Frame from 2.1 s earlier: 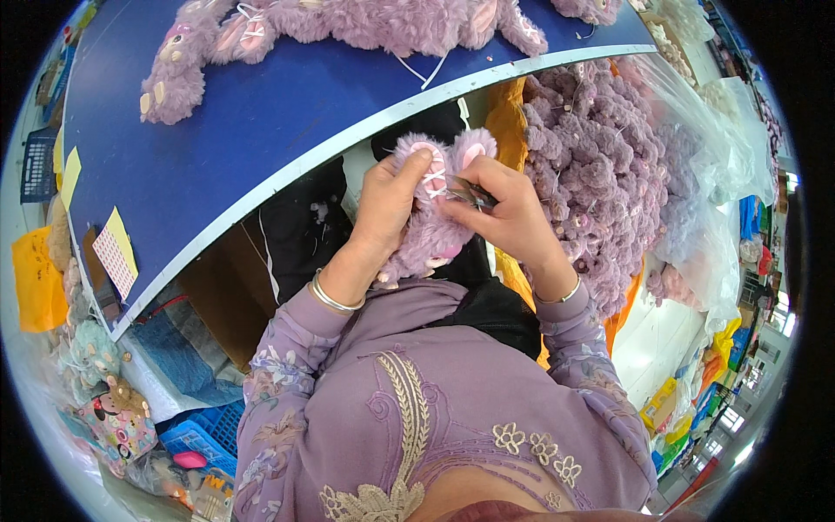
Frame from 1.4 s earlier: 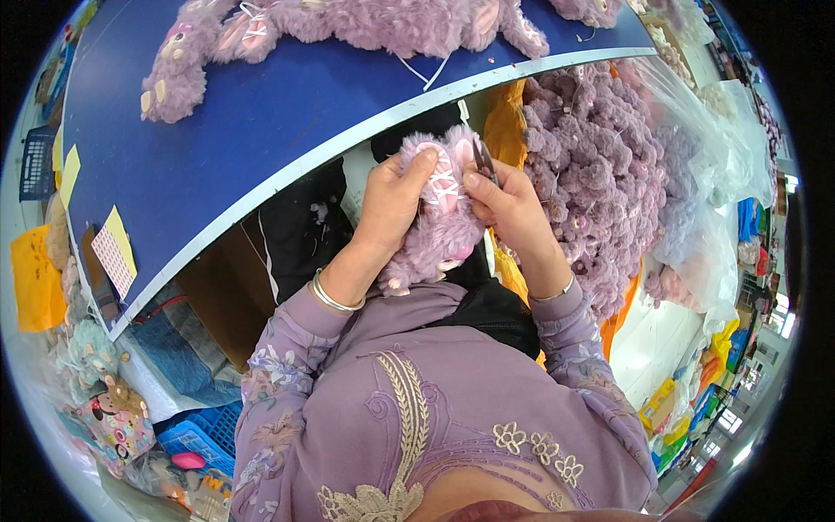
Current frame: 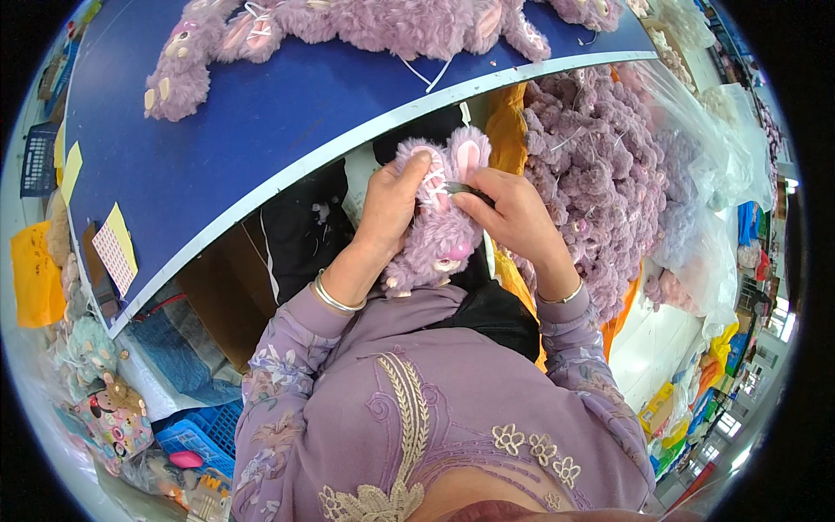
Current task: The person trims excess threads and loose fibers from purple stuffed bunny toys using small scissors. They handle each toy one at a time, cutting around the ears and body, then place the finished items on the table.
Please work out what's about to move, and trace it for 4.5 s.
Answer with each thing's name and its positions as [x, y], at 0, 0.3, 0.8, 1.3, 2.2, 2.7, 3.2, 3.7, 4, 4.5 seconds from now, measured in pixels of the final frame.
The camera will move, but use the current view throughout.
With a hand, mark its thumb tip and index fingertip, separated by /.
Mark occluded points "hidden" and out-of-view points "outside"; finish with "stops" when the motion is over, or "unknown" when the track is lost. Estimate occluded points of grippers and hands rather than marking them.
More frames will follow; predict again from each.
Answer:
purple plush bunny doll: [437, 224] [438, 225] [438, 225] [436, 231] [446, 226] [431, 216] [443, 221] [448, 218] [442, 205] [440, 192]
small dark thread scissors: [467, 192] [469, 191] [484, 178] [467, 198] [475, 155] [547, 167] [516, 198] [537, 181] [498, 198] [505, 188]
left hand: [424, 153]/[439, 165] [425, 154]/[439, 166] [425, 154]/[440, 166] [423, 153]/[439, 165] [389, 197]/[397, 169] [428, 239]/[418, 191] [447, 258]/[449, 201] [455, 249]/[454, 198] [443, 199]/[449, 185] [431, 216]/[444, 196]
right hand: [459, 202]/[470, 193] [461, 200]/[464, 193] [477, 190]/[479, 194] [442, 213]/[451, 195] [454, 167]/[451, 166] [556, 135]/[529, 154] [483, 199]/[483, 196] [511, 176]/[505, 184] [483, 210]/[481, 213] [480, 196]/[477, 203]

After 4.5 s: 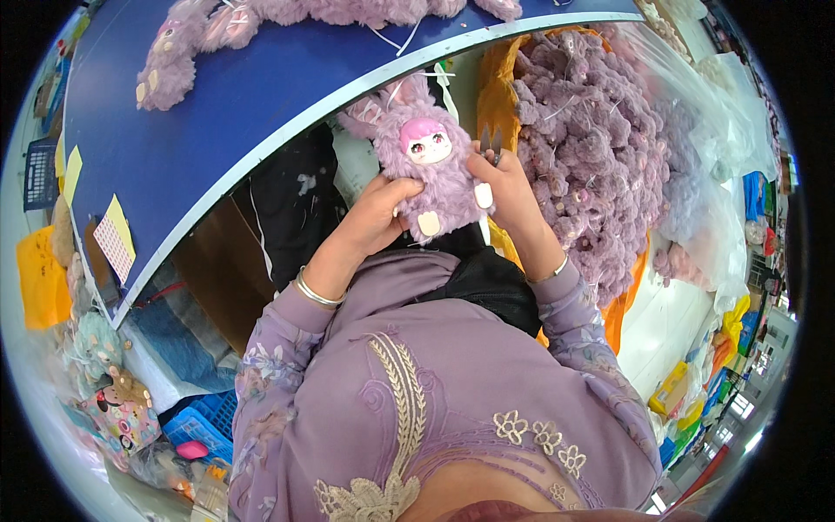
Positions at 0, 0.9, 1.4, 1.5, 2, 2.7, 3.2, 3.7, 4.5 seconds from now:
purple plush bunny doll: [424, 157] [375, 150] stops
small dark thread scissors: [491, 147] [479, 171] [418, 184] [415, 180] [411, 177] [431, 160] [435, 153] stops
left hand: [416, 179]/[429, 161] [356, 146]/[389, 130] [345, 146]/[384, 129] [347, 147]/[386, 130] [347, 146]/[384, 126] [343, 145]/[384, 120] [348, 146]/[387, 121] [349, 152]/[384, 127] [348, 150]/[390, 123]
right hand: [465, 157]/[463, 165] [443, 175]/[448, 180] [396, 200]/[417, 188] [392, 195]/[412, 182] [395, 192]/[417, 185] [418, 170]/[442, 174] [424, 160]/[450, 169] stops

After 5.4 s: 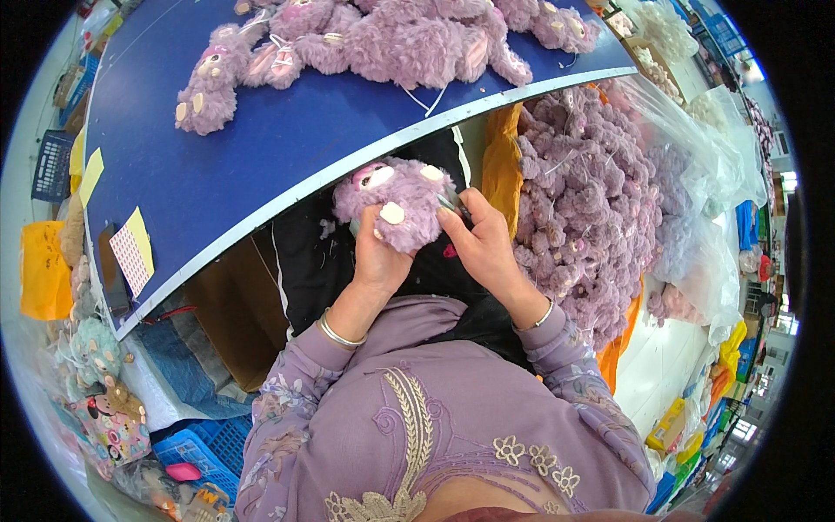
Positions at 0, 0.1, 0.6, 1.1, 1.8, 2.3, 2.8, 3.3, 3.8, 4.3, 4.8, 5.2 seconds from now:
small dark thread scissors: [455, 207] [455, 209] [453, 209] [462, 208] [481, 210] [477, 206] [495, 193] [475, 199] [485, 196] [480, 200] [488, 182] [504, 176]
left hand: [372, 198]/[410, 177] [371, 199]/[410, 177] [374, 200]/[410, 178] [377, 201]/[412, 177] [377, 203]/[410, 180] [392, 207]/[412, 186] [388, 203]/[418, 181] [392, 205]/[414, 184] [390, 203]/[418, 183] [392, 208]/[412, 187] [384, 201]/[415, 179] [384, 205]/[415, 183]
right hand: [439, 213]/[460, 218] [439, 216]/[462, 219] [439, 217]/[463, 220] [441, 211]/[460, 216] [452, 211]/[470, 217] [454, 204]/[461, 206] [471, 195]/[473, 200] [452, 200]/[466, 205] [459, 199]/[466, 206] [455, 197]/[462, 205] [470, 192]/[468, 203] [486, 180]/[479, 196]

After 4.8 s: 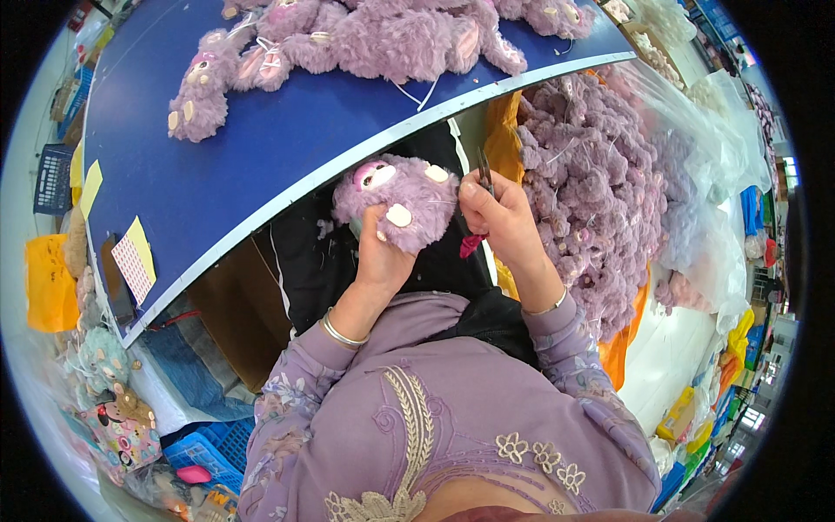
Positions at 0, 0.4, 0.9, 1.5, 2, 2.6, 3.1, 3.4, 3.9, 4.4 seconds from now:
purple plush bunny doll: [395, 197] [397, 197] [455, 214] [459, 206] [664, 202] hidden hidden hidden hidden hidden
small dark thread scissors: [485, 176] [502, 169] [501, 202] [505, 215] [502, 203] [498, 187] [462, 182] [477, 185] [524, 168] [470, 196]
purple plush bunny doll: [206, 85] [206, 85] [206, 85] [206, 85] [206, 85] [200, 104] [402, 169] [413, 168] [382, 192] [404, 191]
left hand: [381, 199]/[412, 176] [381, 203]/[412, 179] [445, 246]/[449, 229] [451, 231]/[446, 205] [179, 70]/[159, 57] [186, 121]/[169, 101] [381, 207]/[388, 168] [391, 209]/[376, 172] [381, 222]/[405, 192] [403, 224]/[416, 201]
right hand: [467, 186]/[465, 198] [483, 173]/[477, 190] [471, 207]/[462, 189] [478, 230]/[475, 214] [603, 202]/[588, 198] [484, 192]/[473, 205] [426, 209]/[427, 167] [434, 211]/[443, 169] [487, 174]/[481, 169] [440, 211]/[445, 193]

